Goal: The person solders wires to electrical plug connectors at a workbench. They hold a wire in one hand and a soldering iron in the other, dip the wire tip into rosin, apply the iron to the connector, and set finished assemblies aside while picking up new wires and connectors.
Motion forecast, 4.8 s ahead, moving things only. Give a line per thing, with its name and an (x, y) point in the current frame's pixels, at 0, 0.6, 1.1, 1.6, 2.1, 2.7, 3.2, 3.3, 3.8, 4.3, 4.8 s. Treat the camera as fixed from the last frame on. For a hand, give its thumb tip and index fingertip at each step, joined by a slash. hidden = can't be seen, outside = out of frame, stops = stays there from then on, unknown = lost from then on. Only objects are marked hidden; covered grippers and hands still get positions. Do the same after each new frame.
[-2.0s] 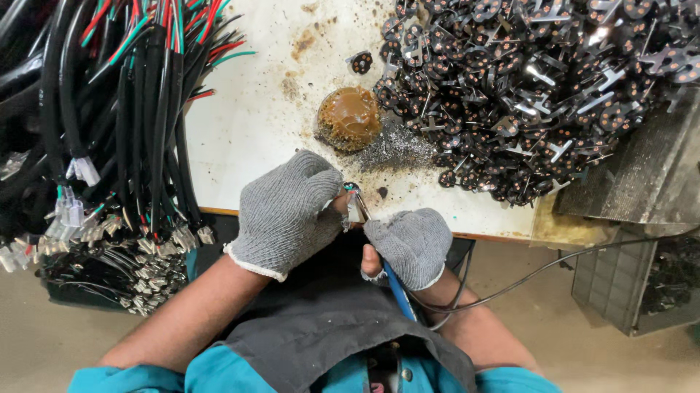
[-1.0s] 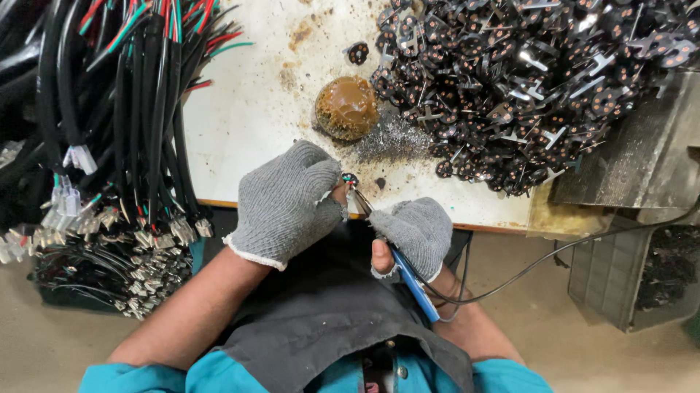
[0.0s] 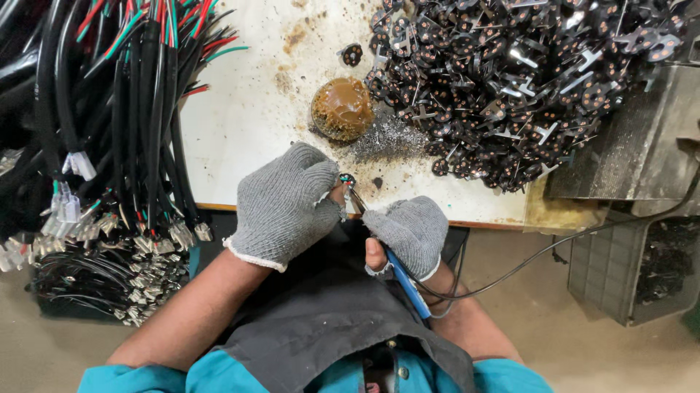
blue-handled soldering iron: (393, 260) (400, 252) (392, 272) (392, 272) (396, 259) (406, 254) (411, 233) (414, 223) (421, 201) (420, 201) (394, 205)
black cable with attached round connector: (341, 184) (341, 184) (341, 183) (341, 184) (340, 184) (340, 184) (341, 184) (341, 184) (342, 181) (341, 181) (295, 211)
left hand: (340, 189)/(332, 182) (340, 189)/(332, 183) (339, 187)/(333, 182) (340, 186)/(332, 183) (340, 186)/(332, 182) (340, 186)/(332, 182) (341, 185)/(332, 182) (339, 185)/(333, 183) (340, 183)/(336, 179) (339, 186)/(333, 180) (294, 229)/(283, 202)
right hand: (367, 239)/(367, 220) (373, 229)/(380, 212) (356, 253)/(359, 246) (353, 251)/(357, 250) (369, 237)/(372, 224) (379, 236)/(379, 221) (390, 209)/(400, 193) (381, 206)/(393, 190) (376, 186)/(405, 166) (368, 190)/(389, 169) (362, 186)/(368, 180)

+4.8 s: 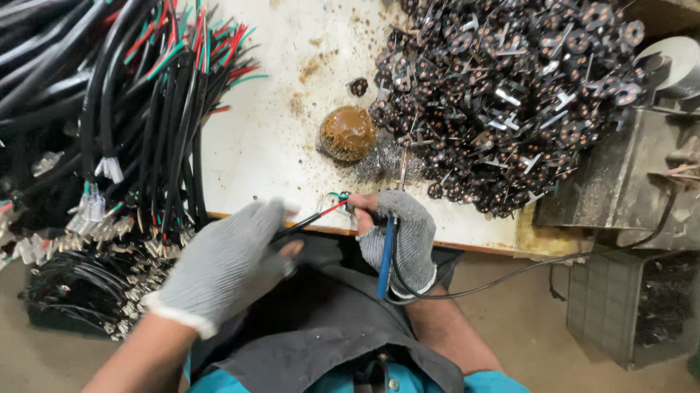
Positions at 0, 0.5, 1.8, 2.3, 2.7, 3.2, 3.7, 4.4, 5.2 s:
blue-handled soldering iron: (392, 227) (412, 214) (411, 206) (411, 209) (411, 211) (412, 212) (414, 207) (414, 215) (412, 206)
black cable with attached round connector: (297, 227) outside stops
large bundle of black cables: (107, 118) (107, 118) (107, 118) (107, 118) (107, 118) (107, 118) (107, 118) (77, 114) (92, 96)
left hand: (295, 245)/(286, 219) (426, 130)/(409, 101) (194, 129)/(213, 136) (155, 177)/(179, 181) (176, 142)/(202, 144) (129, 153)/(158, 158) (76, 224)/(120, 198) (86, 144)/(115, 115) (13, 202)/(48, 194)
right hand: (362, 208)/(368, 202) (372, 194)/(396, 185) (374, 194)/(384, 185) (372, 198)/(388, 187) (371, 197)/(391, 190) (371, 197)/(395, 188) (374, 194)/(405, 186) (374, 205)/(386, 194) (372, 195)/(404, 184)

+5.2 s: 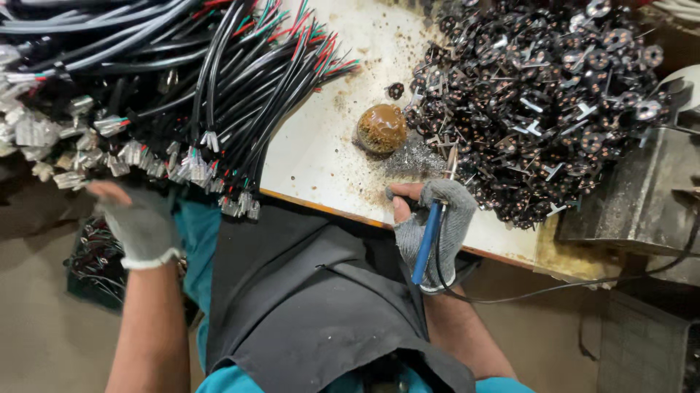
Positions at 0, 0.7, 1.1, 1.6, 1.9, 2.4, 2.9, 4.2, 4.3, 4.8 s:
blue-handled soldering iron: (434, 215) (427, 214) (431, 218) (445, 227) (438, 229) (419, 236) (407, 243) (408, 243) (418, 242) (447, 189)
left hand: (91, 170)/(117, 169) (329, 138)/(323, 126) (342, 152)/(337, 137) (371, 180)/(371, 162) (373, 188)/(374, 169) (357, 188)/(357, 168) (356, 190)/(356, 168) (287, 276)/(300, 249) (283, 294)/(300, 268) (329, 245)/(331, 210)
right hand: (397, 202)/(429, 192) (394, 192)/(418, 188) (398, 192)/(405, 187) (413, 198)/(432, 201) (411, 197)/(422, 199) (397, 213)/(397, 201) (394, 223)/(385, 206) (387, 216)/(389, 203) (394, 214)/(398, 201) (440, 179)/(437, 165)

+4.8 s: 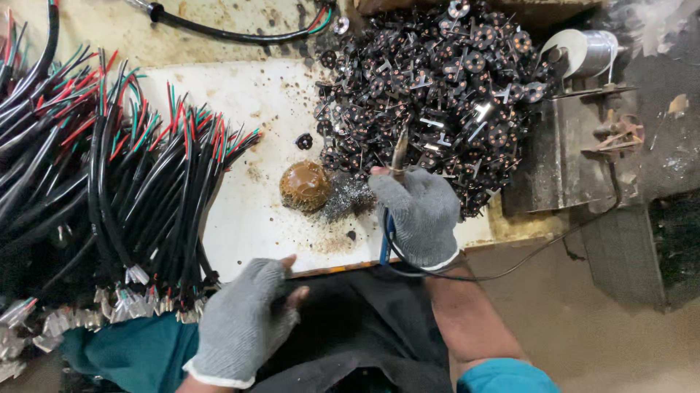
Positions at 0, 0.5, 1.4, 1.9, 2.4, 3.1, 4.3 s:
blue-handled soldering iron: (392, 199) (392, 193) (385, 257) (384, 268) (378, 275) (367, 281) (400, 256)
small round black connector: hidden hidden (333, 258) (328, 260) (329, 258) (307, 252) (330, 243)
left hand: (303, 293)/(293, 259) (357, 297)/(349, 286) (330, 273)/(333, 250) (319, 271)/(314, 263) (323, 280)/(317, 271) (304, 262)/(308, 243) (275, 299)/(271, 293)
right hand: (383, 189)/(374, 182) (382, 175)/(379, 170) (340, 255)/(355, 243) (332, 263)/(338, 248) (335, 266)/(351, 252) (345, 260)/(333, 248) (345, 255)/(362, 241)

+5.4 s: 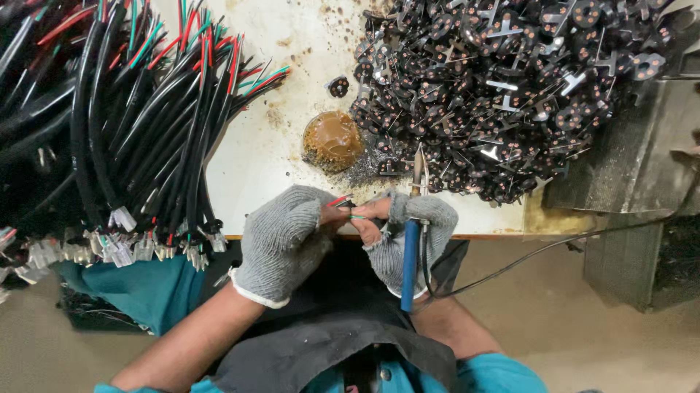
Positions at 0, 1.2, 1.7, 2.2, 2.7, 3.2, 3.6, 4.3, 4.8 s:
blue-handled soldering iron: (412, 229) (412, 229) (388, 234) (403, 268) (400, 276) (388, 276) (403, 278) (389, 280) (389, 279)
black cable with red and green leads: (323, 212) (278, 181) (272, 176) (321, 223) (327, 221) stops
left hand: (336, 228)/(338, 205) (311, 184)/(295, 181) (305, 173)/(291, 175) (327, 237)/(327, 223) (333, 226)/(325, 220) (332, 227)/(327, 216) (335, 231)/(327, 219) (336, 240)/(326, 217) (336, 233)/(324, 218)
right hand: (356, 220)/(376, 211) (365, 212)/(374, 208) (344, 226)/(361, 214) (373, 271)/(385, 233) (373, 264)/(374, 246) (372, 266)/(367, 250) (379, 265)/(373, 247) (368, 263)/(379, 277) (374, 268)/(367, 251)

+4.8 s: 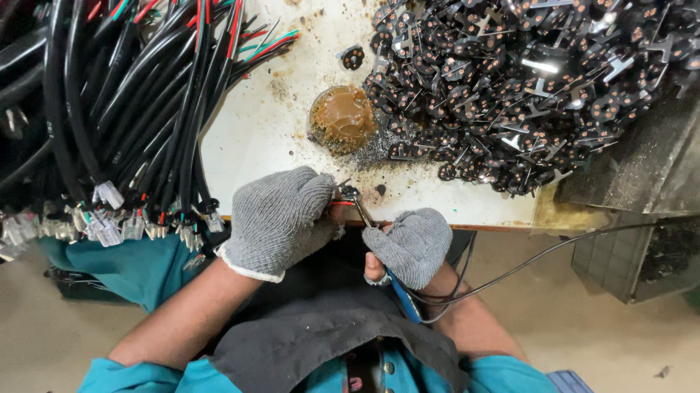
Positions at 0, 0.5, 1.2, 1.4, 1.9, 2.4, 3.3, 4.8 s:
blue-handled soldering iron: (387, 265) (401, 222) (399, 205) (400, 201) (408, 217) (416, 222) (399, 223) (382, 211)
black cable with red and green leads: (331, 203) (331, 197) (333, 195) (334, 195) (324, 210) (292, 195) (296, 199) (322, 195)
small round black connector: (349, 193) (348, 191) (348, 187) (346, 186) (341, 184) (295, 141) (333, 181) (335, 188)
left hand: (336, 217)/(325, 201) (339, 204)/(325, 198) (335, 203)/(324, 195) (340, 204)/(328, 193) (335, 221)/(331, 215) (315, 190)/(302, 186) (314, 218)/(307, 210) (328, 208)/(318, 197)
right hand: (373, 254)/(366, 236) (382, 201)/(385, 207) (347, 205)/(357, 186) (341, 199)/(361, 185) (349, 216)/(357, 214) (362, 208)/(396, 202) (342, 210)/(363, 182) (341, 200)/(346, 178)

